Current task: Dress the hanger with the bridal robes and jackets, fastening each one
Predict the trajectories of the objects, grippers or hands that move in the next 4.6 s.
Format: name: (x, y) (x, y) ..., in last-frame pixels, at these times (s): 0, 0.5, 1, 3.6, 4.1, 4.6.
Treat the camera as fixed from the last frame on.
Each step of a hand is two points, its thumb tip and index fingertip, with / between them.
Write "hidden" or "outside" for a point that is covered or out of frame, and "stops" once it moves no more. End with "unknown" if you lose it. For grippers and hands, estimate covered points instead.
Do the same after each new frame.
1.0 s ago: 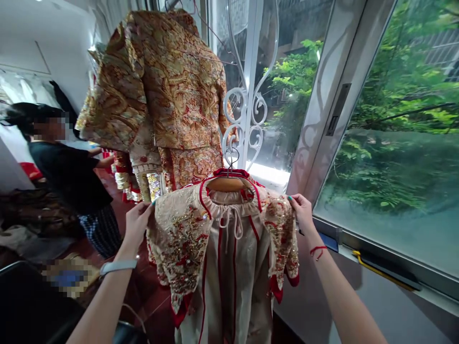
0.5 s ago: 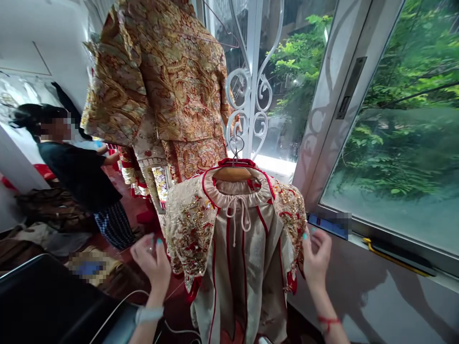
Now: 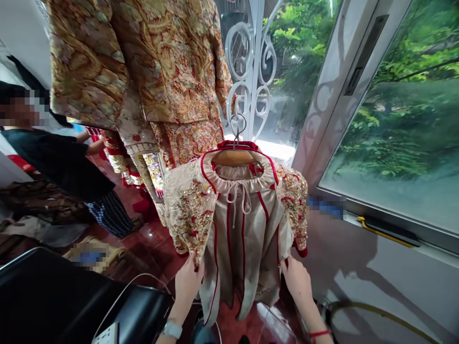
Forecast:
cream sequined bridal jacket with red trim: (201, 218) (219, 228) (215, 223) (210, 226) stops
left hand: (199, 259)/(199, 253) (235, 266)/(235, 251) (229, 258)/(227, 251) unknown
right hand: (284, 258)/(282, 262) (249, 264)/(246, 267) (252, 258)/(251, 267) (256, 288)/(256, 269) (245, 291)/(247, 276) (246, 287)/(248, 272)

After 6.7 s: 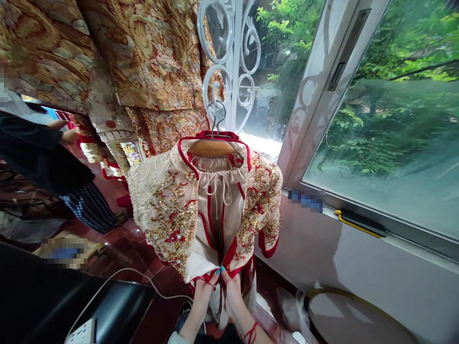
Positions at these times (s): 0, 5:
cream sequined bridal jacket with red trim: (188, 212) (194, 220)
left hand: (222, 274)/(218, 281) (210, 270)/(215, 269)

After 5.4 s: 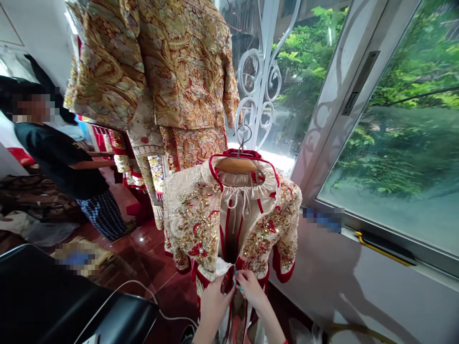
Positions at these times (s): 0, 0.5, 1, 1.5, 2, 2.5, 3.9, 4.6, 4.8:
cream sequined bridal jacket with red trim: (209, 231) (211, 230) (213, 230) (212, 229) (211, 228) (214, 230) (212, 232) (221, 232) (222, 232)
left hand: (230, 282)/(228, 281) (229, 275)/(234, 279) (234, 269)/(236, 270) (236, 269)/(236, 277) (235, 269)/(237, 274) (237, 270)/(240, 273) (233, 270)/(232, 268) (234, 247)/(235, 249) (236, 250)/(239, 251)
right hand: (228, 269)/(235, 282) (231, 266)/(234, 280) (243, 257)/(235, 259) (250, 270)/(246, 267) (241, 258)/(240, 264) (247, 262)/(248, 259) (235, 254)/(237, 262) (237, 251)/(241, 264) (240, 241)/(241, 251)

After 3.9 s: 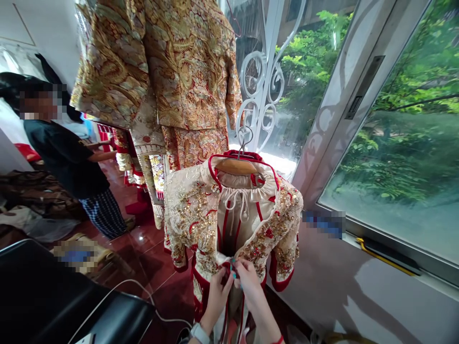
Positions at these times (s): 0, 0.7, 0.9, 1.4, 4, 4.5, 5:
cream sequined bridal jacket with red trim: (211, 233) (220, 234) (221, 234) (231, 228) hidden hidden (226, 222)
left hand: (231, 273)/(230, 271) (233, 250)/(233, 252) (234, 252)/(238, 254) (236, 247)/(240, 248) unknown
right hand: (233, 257)/(234, 265) (235, 254)/(239, 267) (239, 243)/(239, 254) (244, 213)/(246, 222) unknown

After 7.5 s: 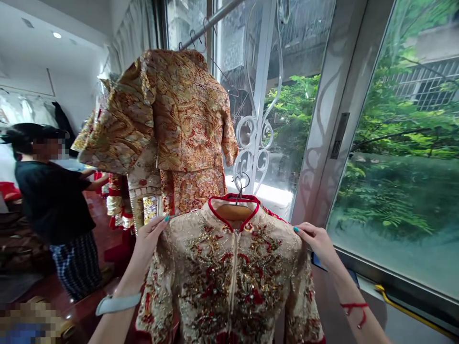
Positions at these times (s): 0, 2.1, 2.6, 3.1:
cream sequined bridal jacket with red trim: (233, 272) hidden (238, 286) (245, 283)

